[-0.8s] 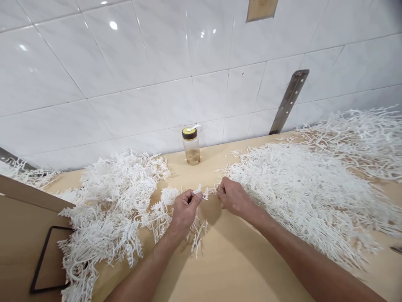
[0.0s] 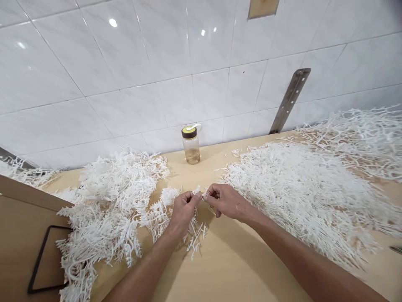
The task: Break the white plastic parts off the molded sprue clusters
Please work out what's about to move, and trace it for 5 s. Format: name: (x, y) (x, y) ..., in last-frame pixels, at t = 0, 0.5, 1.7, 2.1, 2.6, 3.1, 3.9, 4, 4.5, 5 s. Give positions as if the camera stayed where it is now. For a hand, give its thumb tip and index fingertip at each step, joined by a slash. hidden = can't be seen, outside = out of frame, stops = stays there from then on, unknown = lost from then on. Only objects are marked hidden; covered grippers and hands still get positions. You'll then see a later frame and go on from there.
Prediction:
white plastic sprue cluster: (199, 200) (195, 201) (200, 199) (202, 200) (196, 198) (205, 205) (209, 208) (212, 211) (210, 207) (211, 208)
left hand: (203, 192)/(197, 204) (201, 191)/(193, 202) (206, 195)/(196, 207) (205, 195)/(195, 207) (199, 197)/(195, 206) (210, 206)/(203, 214) (209, 211)/(206, 218) (211, 211)/(209, 218) (212, 207)/(208, 214) (213, 210)/(209, 216)
right hand: (206, 199)/(209, 202) (204, 199)/(206, 205) (204, 198)/(208, 204) (210, 197)/(211, 204) (200, 225)/(200, 235) (214, 199)/(209, 198) (217, 197)/(215, 201) (225, 189)/(222, 192) (216, 201)/(216, 207) (220, 205)/(218, 210)

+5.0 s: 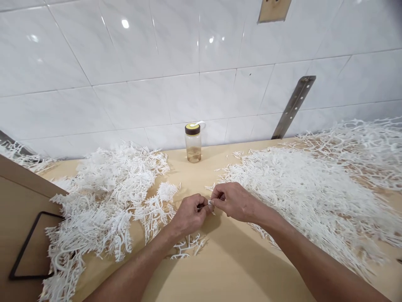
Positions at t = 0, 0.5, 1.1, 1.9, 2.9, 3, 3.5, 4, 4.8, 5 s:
white plastic sprue cluster: (210, 205) (213, 210) (209, 204) (200, 210) (197, 206) (196, 206) (188, 203) (191, 202) (199, 197) (199, 196)
left hand: (212, 207)/(207, 213) (210, 213)/(207, 220) (213, 205)/(206, 212) (205, 192)/(203, 199) (205, 192)/(197, 202) (204, 192)/(197, 202) (195, 184)/(188, 195) (197, 185)/(192, 194) (201, 186)/(199, 193) (201, 188)/(199, 189)
right hand: (220, 202)/(217, 208) (225, 190)/(223, 193) (214, 197)/(216, 205) (209, 197)/(211, 202) (208, 196)/(210, 202) (206, 198)/(210, 206) (205, 210)/(208, 216) (238, 196)/(229, 196) (207, 195)/(210, 199) (207, 190)/(208, 194)

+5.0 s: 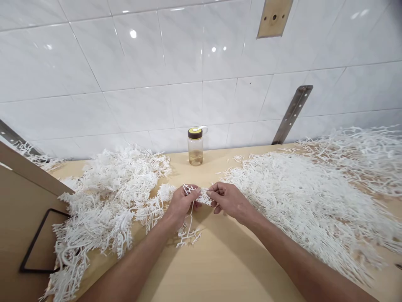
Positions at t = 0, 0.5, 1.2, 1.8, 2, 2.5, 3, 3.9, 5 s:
left hand: (203, 189)/(200, 190) (202, 191)/(195, 201) (201, 193)/(199, 202) (202, 195)/(201, 202) (201, 195)/(201, 203) (204, 196)/(204, 202) (204, 198)/(206, 202) (201, 196)/(203, 199) (202, 195)/(201, 199)
right hand: (208, 192)/(209, 196) (206, 202)/(206, 203) (204, 194)/(205, 197) (208, 192)/(209, 199) (206, 194)/(206, 197) (207, 196)/(205, 200) (209, 196)/(208, 199) (205, 196)/(203, 198) (211, 190)/(209, 195)

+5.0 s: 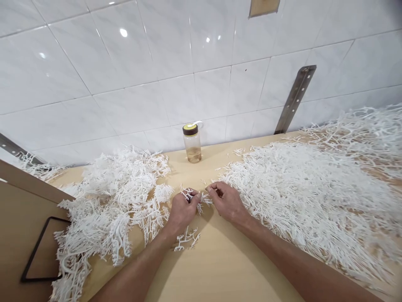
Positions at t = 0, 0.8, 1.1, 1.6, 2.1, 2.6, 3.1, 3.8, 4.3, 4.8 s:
right hand: (209, 188)/(208, 194) (213, 189)/(211, 190) (210, 187)/(209, 189) (206, 193)/(204, 196) (205, 196)/(203, 198) (206, 196)/(204, 198) (206, 197)/(201, 197) (208, 198)/(203, 201) (209, 192)/(210, 194) (205, 192)/(203, 196)

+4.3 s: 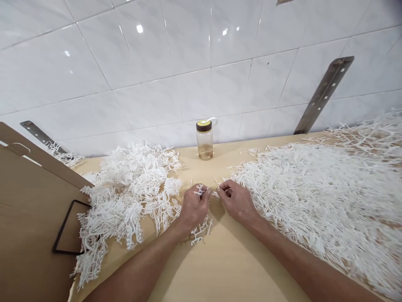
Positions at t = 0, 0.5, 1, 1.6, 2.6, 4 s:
white plastic sprue cluster: (205, 192) (203, 191) (204, 191) (203, 191) (202, 191) (193, 184)
left hand: (210, 190)/(210, 197) (210, 188)/(210, 194) (208, 188)/(210, 196) (210, 189)/(211, 193) (209, 188)/(210, 193) (200, 178)/(197, 178)
right hand: (220, 188)/(221, 191) (216, 189)/(214, 192) (216, 192)/(214, 196) (217, 194)/(215, 197) (219, 184)/(221, 197) (224, 202)/(215, 199)

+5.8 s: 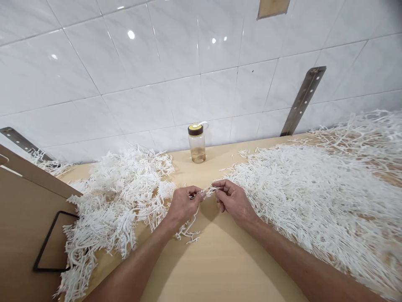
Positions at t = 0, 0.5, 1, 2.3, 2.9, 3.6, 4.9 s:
right hand: (215, 192)/(213, 187) (206, 193)/(211, 198) (210, 195)/(212, 200) (209, 198)/(207, 194) (211, 193)/(211, 194) (215, 197)/(212, 200) (213, 186)/(212, 194)

